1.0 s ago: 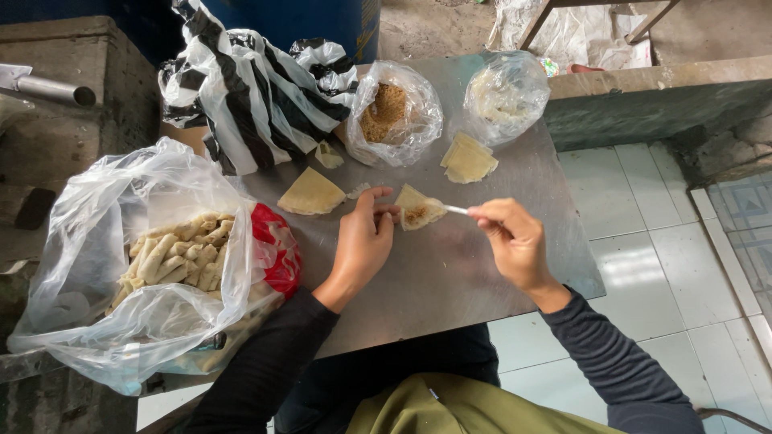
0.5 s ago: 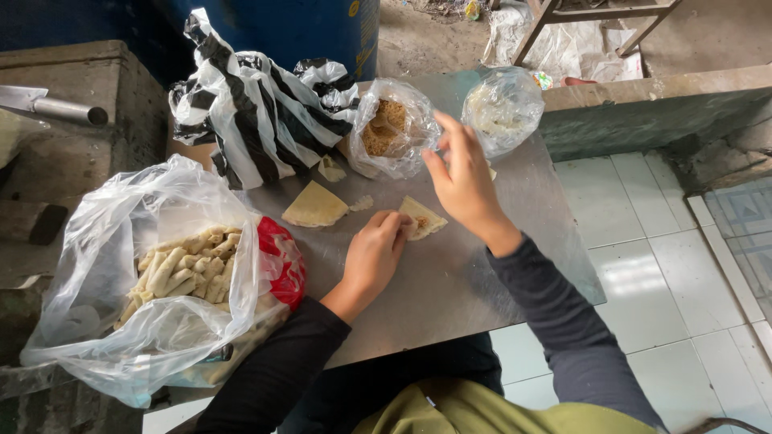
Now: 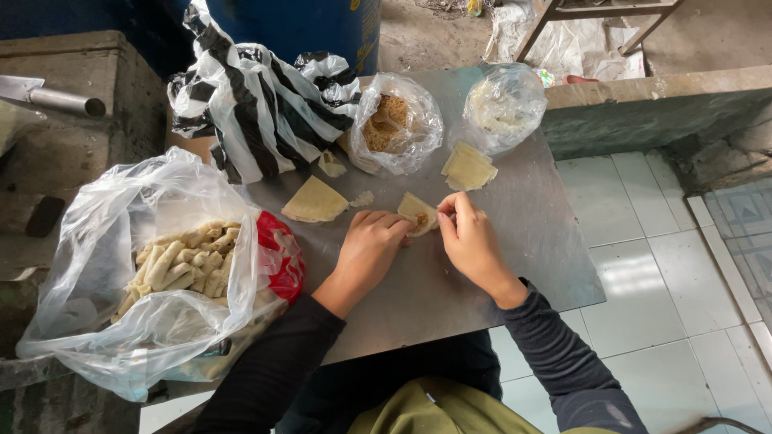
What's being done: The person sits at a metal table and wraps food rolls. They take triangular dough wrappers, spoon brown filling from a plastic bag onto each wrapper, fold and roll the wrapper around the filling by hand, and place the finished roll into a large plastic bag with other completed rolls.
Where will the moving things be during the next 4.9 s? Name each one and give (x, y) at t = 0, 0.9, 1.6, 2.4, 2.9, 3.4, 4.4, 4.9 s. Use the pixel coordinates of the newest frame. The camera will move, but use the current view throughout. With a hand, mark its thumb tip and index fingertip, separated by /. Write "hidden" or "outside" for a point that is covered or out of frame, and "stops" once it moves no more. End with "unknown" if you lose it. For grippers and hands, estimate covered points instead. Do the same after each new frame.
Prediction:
left hand: (406, 239)/(408, 230) (404, 224)/(408, 220) (399, 223)/(398, 222) (406, 203)/(396, 204) (401, 211)/(400, 211) (398, 192)/(385, 184) (318, 218)/(304, 195) (455, 178)/(454, 176)
right hand: (439, 213)/(444, 207) (426, 231)/(419, 218) (423, 220)/(426, 213) (416, 200)/(421, 194) (423, 205)/(423, 202) (415, 188)/(421, 178) (465, 187)/(467, 173) (486, 163)/(487, 153)

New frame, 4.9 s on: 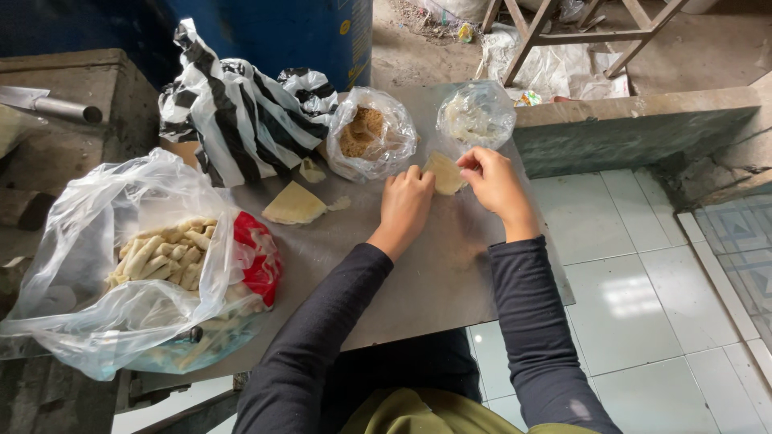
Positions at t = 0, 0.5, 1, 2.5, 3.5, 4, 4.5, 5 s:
small white plastic spoon: hidden hidden hidden (396, 124) (391, 240) (420, 185) (351, 140) (351, 140)
triangular dough wrapper: (444, 174) (452, 166) (384, 214) (384, 223) stops
left hand: (429, 185)/(428, 184) (429, 180)/(434, 166) (374, 197)/(383, 197) (371, 230)/(365, 211) (367, 226)/(365, 208) (363, 222)/(369, 206) (378, 228)/(377, 211) (379, 228)/(376, 224)
right hand: (458, 172)/(459, 163) (454, 152)/(457, 150) (396, 218)/(392, 208) (408, 109)/(399, 112) (415, 266)/(394, 253) (450, 200)/(440, 186) (406, 214)/(409, 204) (408, 225)/(413, 218)

